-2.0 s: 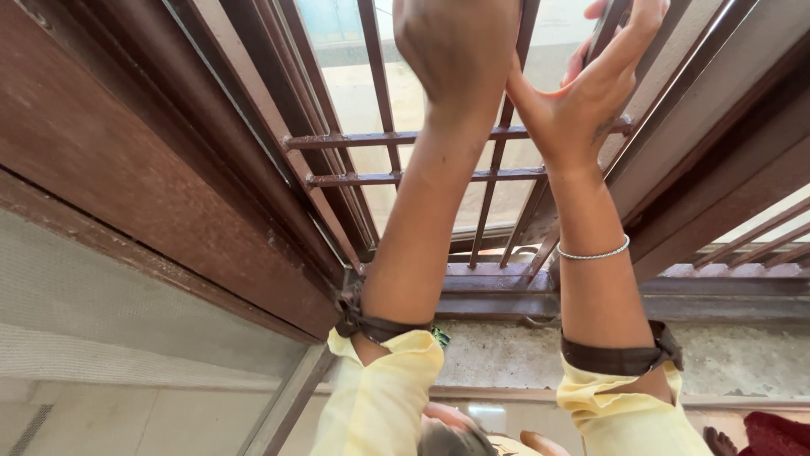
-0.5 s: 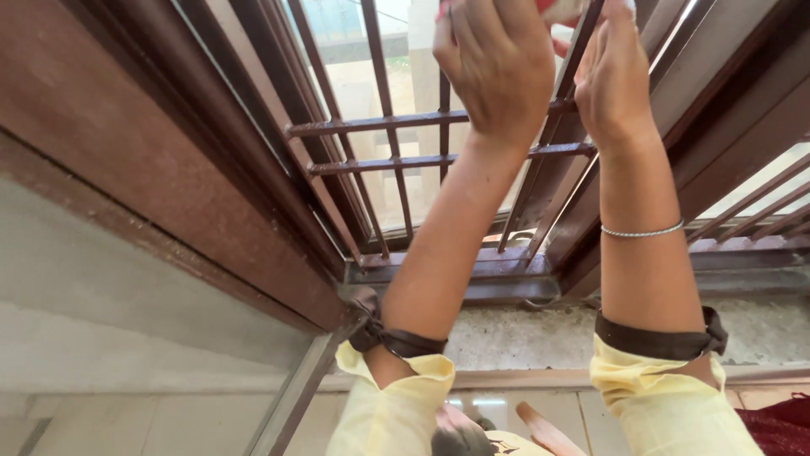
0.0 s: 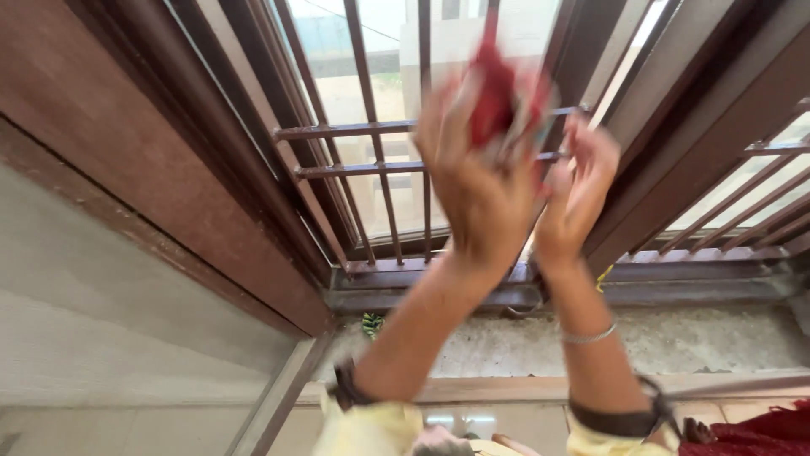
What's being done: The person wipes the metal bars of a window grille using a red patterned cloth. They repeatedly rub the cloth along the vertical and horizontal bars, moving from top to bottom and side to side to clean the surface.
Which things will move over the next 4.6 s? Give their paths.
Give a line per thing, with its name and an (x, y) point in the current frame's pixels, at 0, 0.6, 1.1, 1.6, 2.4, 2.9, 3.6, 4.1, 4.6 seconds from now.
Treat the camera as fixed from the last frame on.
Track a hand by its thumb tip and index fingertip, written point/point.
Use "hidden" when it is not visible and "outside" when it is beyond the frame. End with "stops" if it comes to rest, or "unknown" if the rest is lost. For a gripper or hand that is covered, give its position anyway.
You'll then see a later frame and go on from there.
red patterned cloth: (496, 99) (608, 10) (570, 116) (465, 65) outside (324, 64) hidden hidden (424, 58)
left hand: (525, 118)/(471, 84) (604, 39)/outside (566, 144)/(562, 97) unknown
right hand: (562, 162)/(580, 129) (555, 213)/(549, 207) (577, 90)/(615, 67) (560, 48)/outside (579, 59)/outside (576, 61)/outside (577, 62)/outside (573, 63)/outside (574, 63)/outside

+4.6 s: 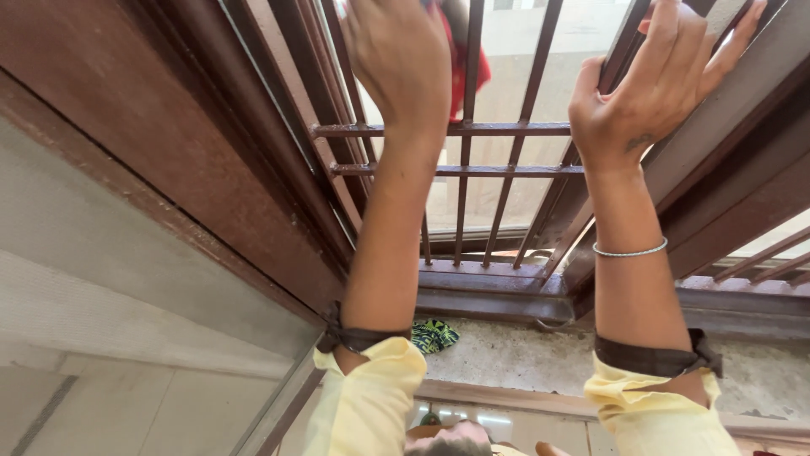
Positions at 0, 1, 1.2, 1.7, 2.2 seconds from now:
red patterned cloth: (463, 57) (530, 68) (543, 70) (490, 134) (560, 228)
right hand: (620, 68)/outside (625, 59)/outside (617, 52)/outside (610, 64)/(669, 2) (613, 201)/(564, 154)

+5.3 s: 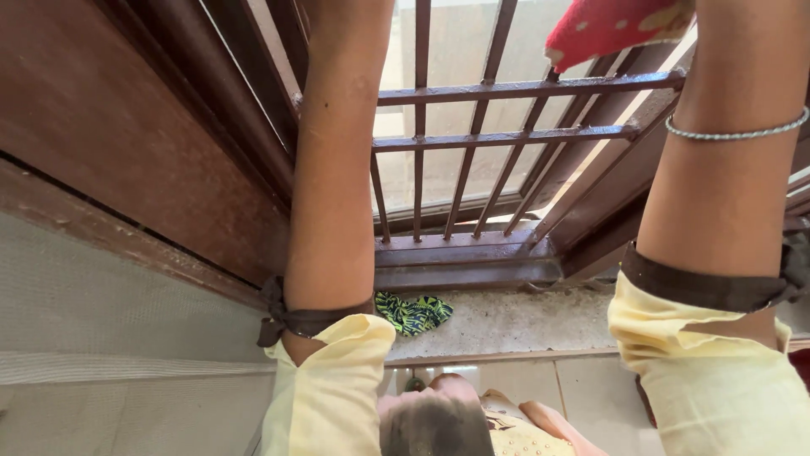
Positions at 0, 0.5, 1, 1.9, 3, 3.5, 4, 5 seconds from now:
red patterned cloth: hidden (630, 60) (591, 132) outside (381, 94) outside (477, 18) (426, 89)

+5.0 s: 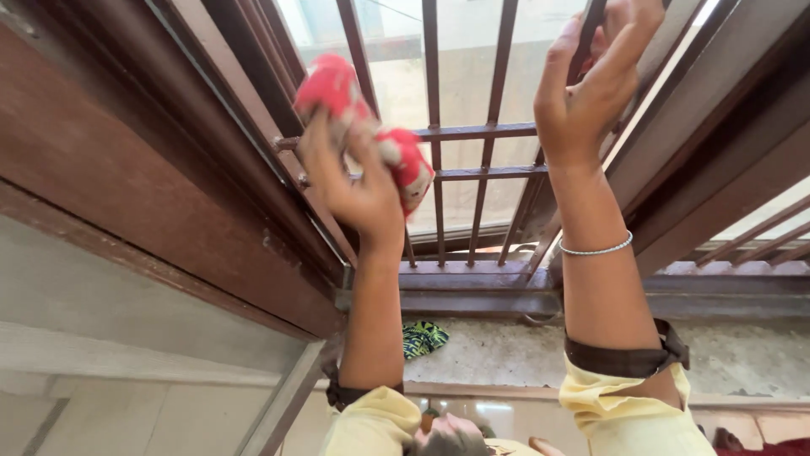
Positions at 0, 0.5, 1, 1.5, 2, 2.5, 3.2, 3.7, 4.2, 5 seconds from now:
red patterned cloth: (370, 133) (503, 60) (491, 116) (484, 130) (315, 48) (460, 96) (528, 189) (682, 131) (518, 29) (446, 314)
left hand: (358, 127)/(323, 104) outside outside/(456, 3) (460, 57)/(432, 53) (491, 85)/(463, 69) outside (491, 203)/(498, 154) (404, 197)/(385, 156) (406, 211)/(400, 185) (413, 222)/(438, 207)
right hand: (575, 24)/outside (579, 25)/outside (583, 26)/outside (574, 49)/(589, 41) (596, 39)/outside (622, 27)/outside (572, 187)/(566, 150) (645, 150)/(626, 127) (605, 9)/outside (445, 249)/(441, 225)

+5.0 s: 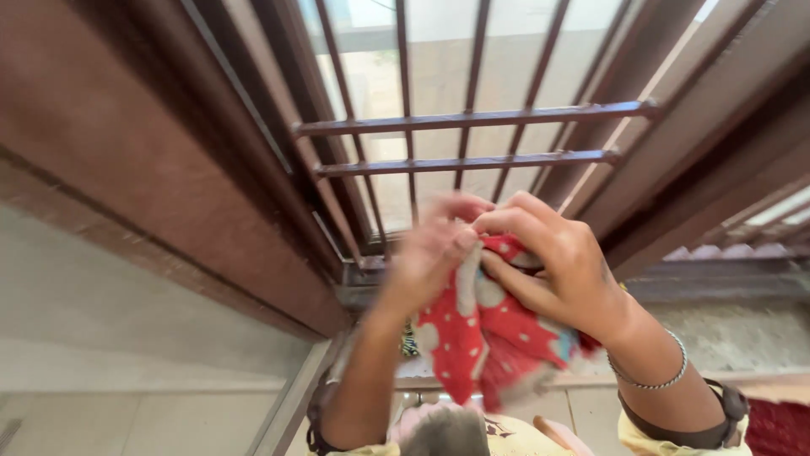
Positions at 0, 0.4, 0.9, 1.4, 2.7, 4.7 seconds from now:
red patterned cloth: (487, 323) (446, 287) (364, 1) outside (473, 36) (513, 98)
left hand: (448, 226)/(470, 210) (443, 252)/(452, 237) outside outside outside (490, 85)/(460, 66)
right hand: (487, 255)/(485, 230) (451, 208)/(461, 142) (598, 8)/outside outside outside outside

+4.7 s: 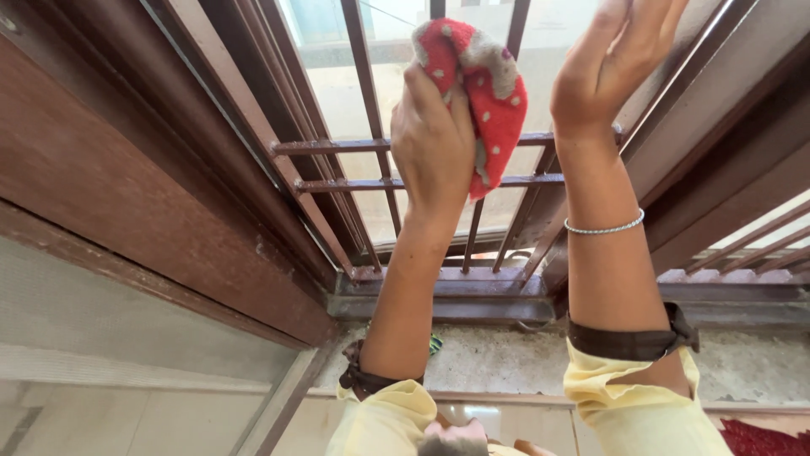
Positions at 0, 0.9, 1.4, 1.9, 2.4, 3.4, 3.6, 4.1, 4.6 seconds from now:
red patterned cloth: (481, 95) (539, 60) (555, 246) (693, 174) (689, 12) (420, 296) (410, 272) (355, 158) (298, 36)
left hand: (457, 83)/(427, 64) (510, 55)/(519, 16) (518, 223)/(512, 191) (380, 212)/(378, 188) (398, 247)/(410, 243) (419, 242)/(418, 220) (390, 252)/(358, 223) unknown
right hand: outside (596, 17)/(566, 18) (628, 198)/(581, 159) (573, 100)/(574, 69) outside (414, 243)/(435, 201) (398, 214)/(426, 149) (541, 12)/outside (522, 10)/outside

